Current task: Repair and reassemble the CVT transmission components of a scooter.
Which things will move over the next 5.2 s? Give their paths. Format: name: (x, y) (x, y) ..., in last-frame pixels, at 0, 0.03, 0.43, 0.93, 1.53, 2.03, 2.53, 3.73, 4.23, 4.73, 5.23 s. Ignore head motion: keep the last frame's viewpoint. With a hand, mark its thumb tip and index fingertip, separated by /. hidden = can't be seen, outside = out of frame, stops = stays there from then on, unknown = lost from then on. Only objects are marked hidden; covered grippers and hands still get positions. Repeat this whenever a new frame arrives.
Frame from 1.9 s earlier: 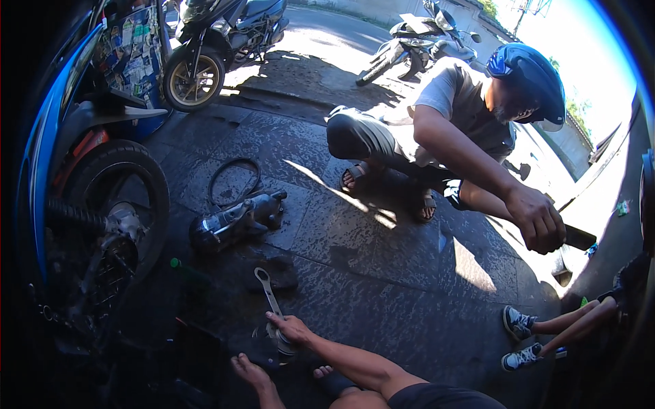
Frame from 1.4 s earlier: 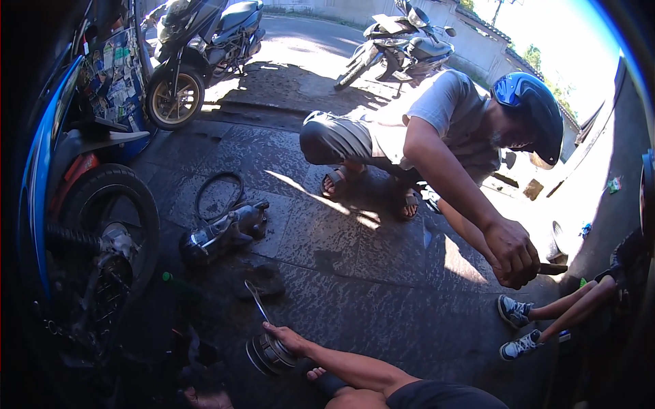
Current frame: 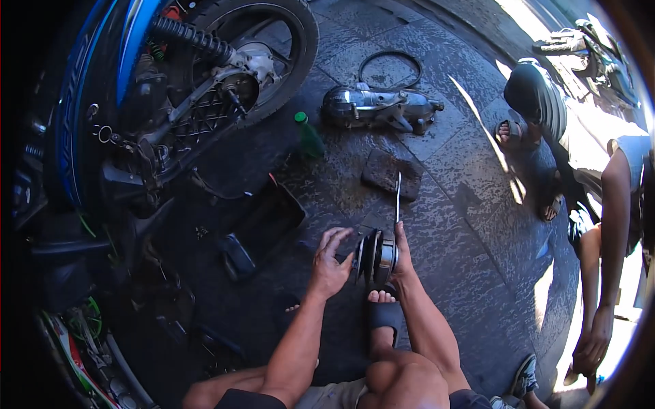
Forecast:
large silver ring wrench: (397, 208) (397, 209) (388, 212) (386, 206) (385, 210) (400, 202) (400, 204) (401, 204) (398, 212) (410, 221) (407, 220)
CVT driven pulley with spring: (370, 257) (371, 256) (367, 260) (376, 250) (379, 258) (385, 251) (391, 257) (396, 260) (396, 267) (404, 273) (402, 272)
round metal clutch shoe plate: (387, 258) (387, 257) (384, 264) (389, 257) (391, 261) (397, 250) (400, 254) (403, 254) (399, 261) (409, 268) (407, 268)
dark blue-grey rag: (347, 246) (347, 245) (345, 263) (354, 254) (353, 262) (364, 252) (366, 260) (360, 244) (360, 252) (360, 262) (364, 260)
left hand: (351, 249)/(351, 236) (353, 250)/(355, 236) (353, 239)/(353, 234) (350, 229)/(363, 217) (353, 225)/(361, 226) (365, 210)/(381, 221) (365, 219)/(380, 226) (369, 218)/(377, 222) (372, 220)/(383, 217) (378, 218)/(367, 222) (373, 227)/(381, 233)
right hand: (401, 222)/(371, 231) (400, 222)/(370, 232) (394, 226)/(371, 243) (399, 219)/(361, 229) (403, 221)/(371, 234) (410, 219)/(376, 226) (406, 220)/(377, 230) (417, 213)/(390, 223) (405, 211)/(384, 218) (420, 227)/(397, 239) (416, 228)/(394, 236)

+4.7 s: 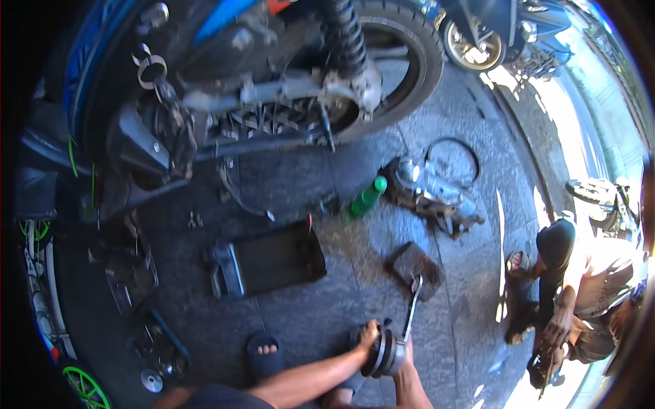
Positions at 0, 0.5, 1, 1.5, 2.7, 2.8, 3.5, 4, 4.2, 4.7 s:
large silver ring wrench: (410, 312) (409, 310) (407, 308) (420, 305) (412, 301) (433, 291) (411, 304) stops
CVT driven pulley with spring: (382, 352) (380, 350) (380, 350) (389, 347) (385, 347) (401, 340) (385, 351) (382, 352) (380, 353) (393, 347)
round metal clutch shoe plate: (396, 355) (393, 354) (394, 353) (405, 350) (401, 348) (416, 342) (401, 352) (398, 354) (396, 356) (408, 350)
dark blue-grey rag: (357, 336) (360, 335) (363, 333) (365, 331) (359, 327) (381, 318) (364, 327) (362, 331) (349, 335) (383, 316)
left hand: (394, 307)/(378, 302) (383, 311)/(384, 316) (379, 308)/(390, 316) (379, 311)/(398, 322) (372, 302)/(387, 320) (394, 290)/(411, 310) (375, 303)/(382, 317) (376, 305)/(388, 321) (367, 313)/(382, 331) (406, 313)/(401, 323)
right hand: (418, 322)/(390, 321) (414, 321)/(391, 319) (410, 324)/(388, 324) (417, 325)/(393, 327) (413, 322)/(385, 326) (438, 317)/(406, 317) (417, 324)/(384, 329) (415, 330)/(385, 333) (414, 329)/(381, 331) (422, 325)/(392, 326)

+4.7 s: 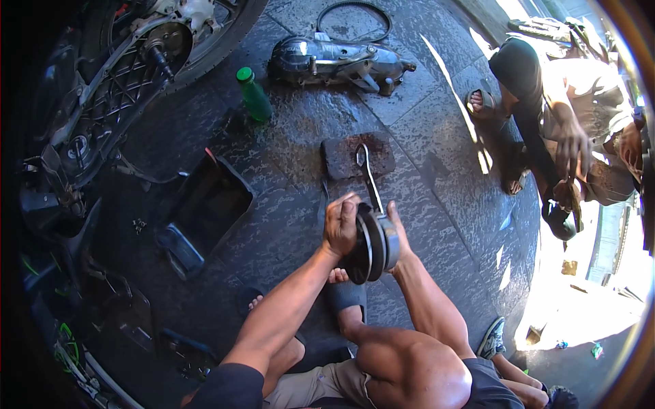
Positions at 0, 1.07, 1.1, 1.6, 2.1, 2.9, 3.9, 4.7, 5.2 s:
large silver ring wrench: (372, 187) (368, 186) (367, 185) (366, 191) (365, 186) (364, 183) (356, 181) (357, 181) (367, 177)
CVT driven pulley with spring: (367, 243) (363, 243) (364, 244) (355, 247) (359, 241) (355, 241) (332, 237) (343, 243) (332, 233)
round metal clutch shoe plate: (387, 240) (384, 242) (384, 243) (375, 242) (378, 238) (375, 237) (350, 234) (358, 237) (345, 233)
left hand: (352, 198)/(360, 211) (337, 199)/(348, 212) (340, 198)/(350, 214) (328, 221)/(361, 224) (332, 198)/(343, 210) (326, 207)/(350, 215) (307, 211)/(332, 207) (333, 220)/(353, 218) (271, 201)/(287, 197)
right hand: (393, 203)/(359, 219) (384, 201)/(355, 216) (384, 201)/(355, 216) (384, 202)/(347, 221) (384, 198)/(351, 214) (384, 197)/(345, 214) (367, 196)/(337, 205) (367, 201)/(344, 220) (353, 199)/(340, 209)

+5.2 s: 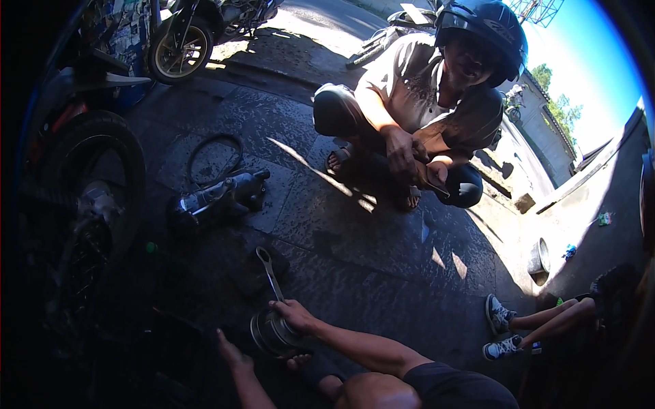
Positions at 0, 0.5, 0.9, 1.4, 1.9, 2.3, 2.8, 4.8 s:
large silver ring wrench: (273, 280) (270, 282) (262, 281) (193, 377) hidden hidden hidden hidden
dark blue-grey rag: hidden hidden (235, 368) outside (224, 406) (222, 403) (220, 399) (238, 354)
left hand: (217, 330)/(229, 322) (245, 321)/(250, 324) (241, 366)/(238, 367) outside outside outside (228, 399)/(212, 398) (227, 335)/(214, 331)
right hand: (271, 301)/(270, 313) (267, 307)/(275, 310) (275, 311)/(278, 309) (223, 383)/(224, 365) (206, 376)/(203, 345) (335, 328)/(341, 309) (371, 337)/(372, 328) (354, 329)/(355, 331)

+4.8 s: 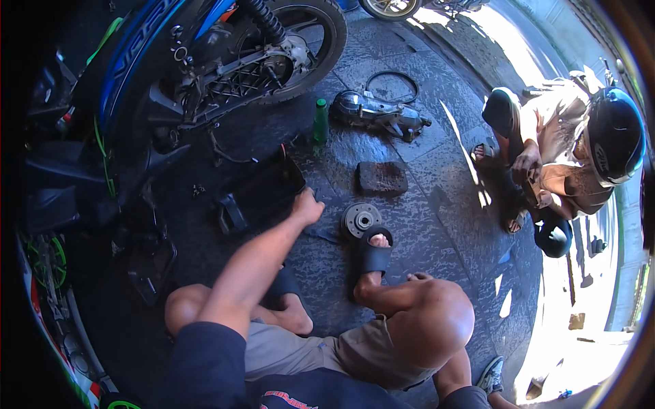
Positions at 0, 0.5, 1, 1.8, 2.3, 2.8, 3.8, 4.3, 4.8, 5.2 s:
dark blue-grey rag: (314, 223) (327, 226) (325, 219) (333, 226) stops
left hand: (321, 203)/(311, 195) (354, 221)/(349, 214) (336, 197)/(336, 205) (375, 196)/(365, 208) (371, 202)/(365, 209) stops
right hand: (408, 277)/(406, 280) (368, 207)/(370, 203) (360, 212)/(356, 207) (379, 217)/(379, 217) (365, 224)/(384, 225) (364, 232)/(378, 225) (364, 230)/(378, 229) (364, 232)/(380, 229) (366, 232)/(379, 228) (366, 230)/(378, 223)

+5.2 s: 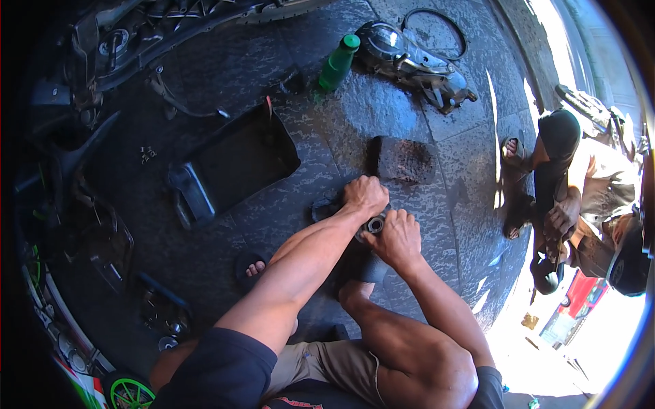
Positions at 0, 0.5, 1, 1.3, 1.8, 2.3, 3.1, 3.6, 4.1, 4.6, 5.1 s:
round metal clutch shoe plate: (376, 224) (376, 223) (376, 225) (376, 224) (377, 224) (374, 225) (371, 215) (369, 208) (405, 202) (420, 199) (421, 202)
dark blue-grey rag: (327, 209) (327, 209) (327, 209) (327, 208) (327, 209) (326, 208) (332, 208) (285, 192) (273, 283) (154, 341) (118, 295)
left hand: (381, 187)/(372, 189) (382, 187)/(373, 189) (382, 187)/(373, 189) (381, 187)/(373, 189) (381, 187)/(373, 189) (380, 187)/(373, 188) (385, 182)/(375, 187) (307, 150)/(298, 162) (279, 255)/(256, 268) (105, 317)/(126, 329) (89, 302)/(94, 287)
right hand: (372, 229)/(388, 221) (371, 232)/(392, 224) (371, 231)/(387, 224) (367, 232)/(388, 224) (375, 229)/(392, 221) (366, 234)/(389, 214) (355, 235)/(396, 206) (353, 232)/(389, 192) (405, 208)/(402, 185) (403, 207)/(438, 195) (428, 208)/(450, 202)

